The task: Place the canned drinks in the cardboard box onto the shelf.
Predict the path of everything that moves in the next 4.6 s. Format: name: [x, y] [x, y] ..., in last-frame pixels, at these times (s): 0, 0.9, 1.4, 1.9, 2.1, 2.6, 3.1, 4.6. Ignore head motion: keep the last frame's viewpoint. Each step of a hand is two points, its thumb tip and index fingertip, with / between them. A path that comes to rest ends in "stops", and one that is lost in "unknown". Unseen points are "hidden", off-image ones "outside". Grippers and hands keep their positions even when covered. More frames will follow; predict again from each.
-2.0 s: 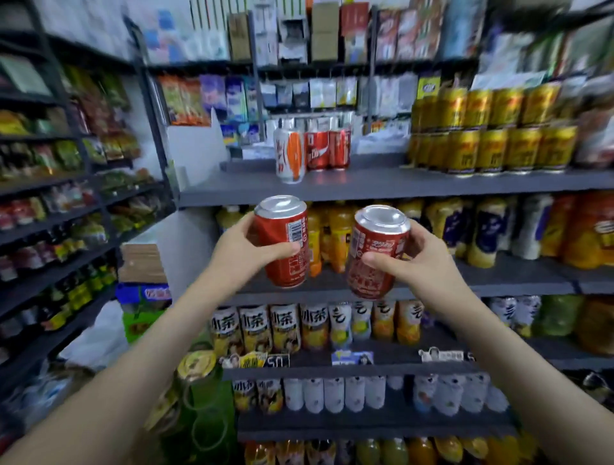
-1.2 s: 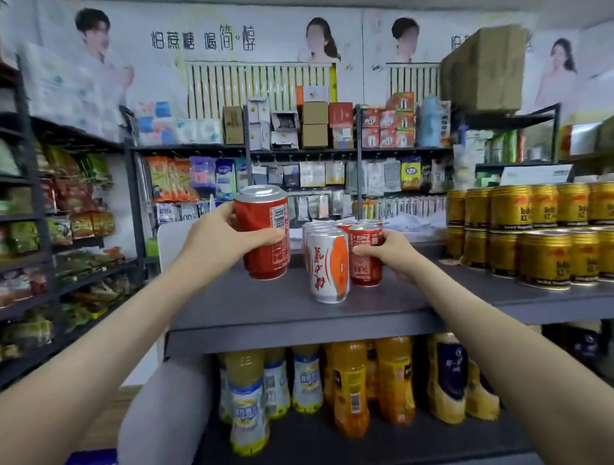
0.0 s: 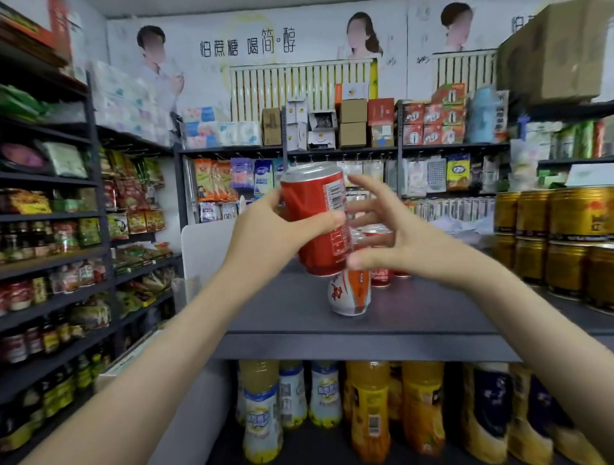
red soda can: [318, 219] [422, 264] [407, 257] stops
left hand: [344, 220]/[319, 196] [362, 271]/[357, 227] [372, 265]/[365, 218] [366, 274]/[353, 233] [374, 302]/[359, 253] outside unknown
right hand: [344, 261]/[342, 176] [416, 285]/[436, 225] [409, 282]/[416, 221] [420, 270]/[406, 227] [422, 287]/[419, 245] outside outside unknown

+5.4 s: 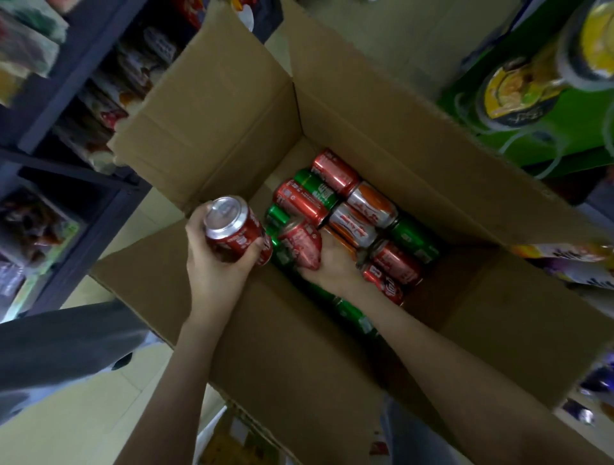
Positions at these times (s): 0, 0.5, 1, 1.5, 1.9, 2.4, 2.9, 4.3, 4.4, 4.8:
red soda can: [236, 231] outside hidden hidden hidden hidden hidden hidden hidden hidden
red soda can: [302, 244] outside hidden hidden hidden hidden hidden hidden hidden hidden
left hand: [261, 244]/[215, 204] outside unknown
right hand: [300, 272]/[312, 230] outside unknown

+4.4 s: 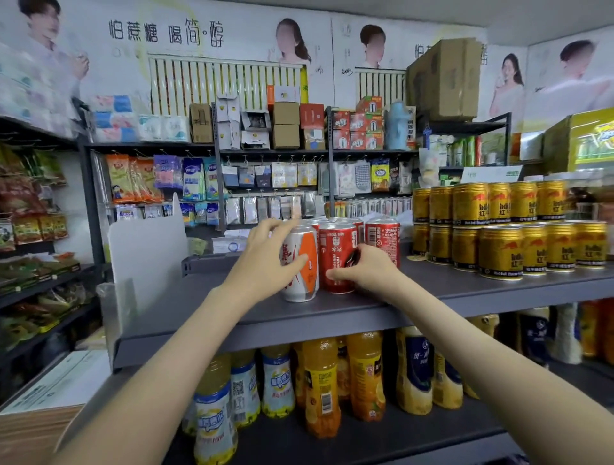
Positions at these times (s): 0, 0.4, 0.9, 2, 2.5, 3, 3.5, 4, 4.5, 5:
red soda can: [382, 244] [382, 244] [382, 248] [412, 246] stops
left hand: [306, 253]/[299, 214] [306, 258]/[297, 218] [309, 259]/[296, 214] outside/[253, 434] unknown
right hand: [324, 274]/[339, 259] [320, 271]/[338, 252] [366, 255]/[394, 238] [337, 405]/[338, 341] unknown

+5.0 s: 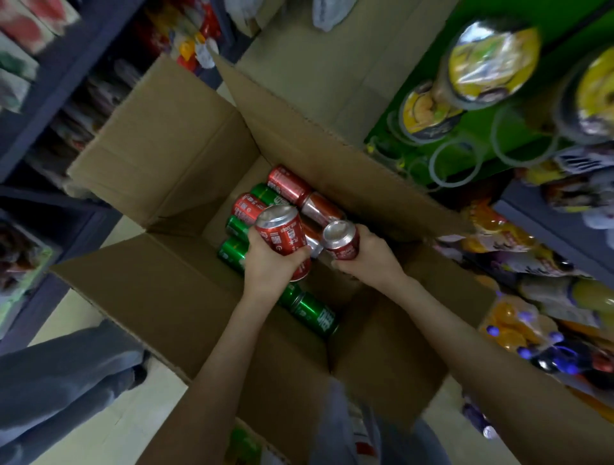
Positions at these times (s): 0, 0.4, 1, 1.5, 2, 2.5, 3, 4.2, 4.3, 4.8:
red soda can: [284, 242] [560, 331] hidden hidden hidden hidden hidden hidden hidden hidden
red soda can: [342, 242] outside hidden hidden hidden hidden hidden hidden hidden hidden
left hand: [311, 250]/[272, 220] [591, 346]/[516, 269] unknown
right hand: [332, 265]/[345, 230] outside unknown

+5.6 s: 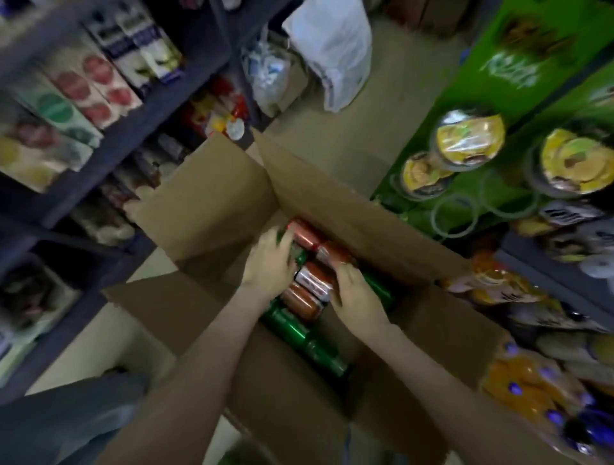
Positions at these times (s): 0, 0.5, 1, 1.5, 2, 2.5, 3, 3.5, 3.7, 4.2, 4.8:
red soda can: [304, 234] [294, 228] [298, 232] [292, 239] [338, 255] outside hidden hidden hidden hidden hidden
red soda can: hidden [281, 259] [281, 260] [283, 263] [307, 259] [525, 294] hidden hidden hidden hidden hidden
left hand: [293, 261]/[292, 225] [296, 276]/[270, 236] [293, 276]/[266, 236] [297, 277]/[270, 239] [326, 279]/[298, 229] [578, 379]/[554, 243] unknown
right hand: [329, 291]/[329, 255] [298, 253]/[292, 217] [301, 249]/[284, 220] [296, 258]/[285, 234] [331, 275]/[336, 236] outside unknown

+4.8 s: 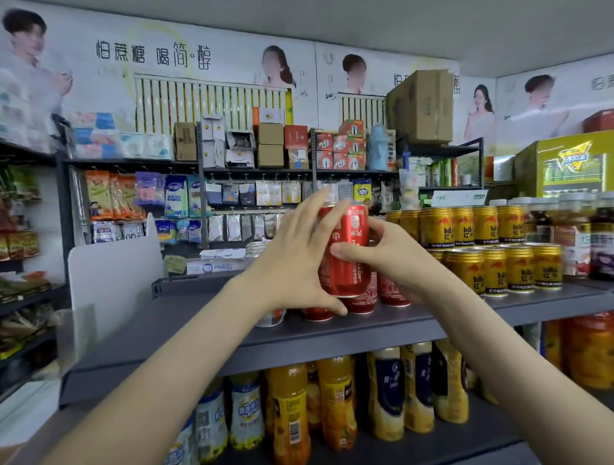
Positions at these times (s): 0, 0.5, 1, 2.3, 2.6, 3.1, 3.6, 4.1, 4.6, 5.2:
red soda can: [364, 295] [364, 295] [364, 295] [364, 295] [357, 278] [372, 277] [461, 271] [441, 273] [417, 273] [347, 200]
red soda can: [318, 307] [322, 285] [334, 286] [221, 290] [225, 295] stops
red soda can: [392, 286] [392, 286] [392, 286] [392, 286] [392, 286] [392, 286] [415, 274] [402, 276] [377, 276] [351, 276]
red soda can: [344, 249] [392, 279] [394, 281] [307, 282] stops
left hand: [348, 307]/[351, 197] [336, 272]/[321, 237] [352, 266]/[325, 231] [241, 268]/[201, 233] [250, 271]/[211, 242] [297, 268]/[271, 233] [413, 265]/[399, 227] [406, 272]/[386, 238] [379, 275]/[357, 237] [279, 255]/[255, 231]
right hand: [330, 253]/[334, 228] [373, 279]/[390, 253] [375, 279]/[395, 257] [303, 281]/[328, 249] [351, 265]/[388, 238] [353, 275]/[379, 257] [441, 271]/[463, 250] [424, 274]/[444, 252] [401, 280]/[418, 257] [331, 211]/[344, 193]

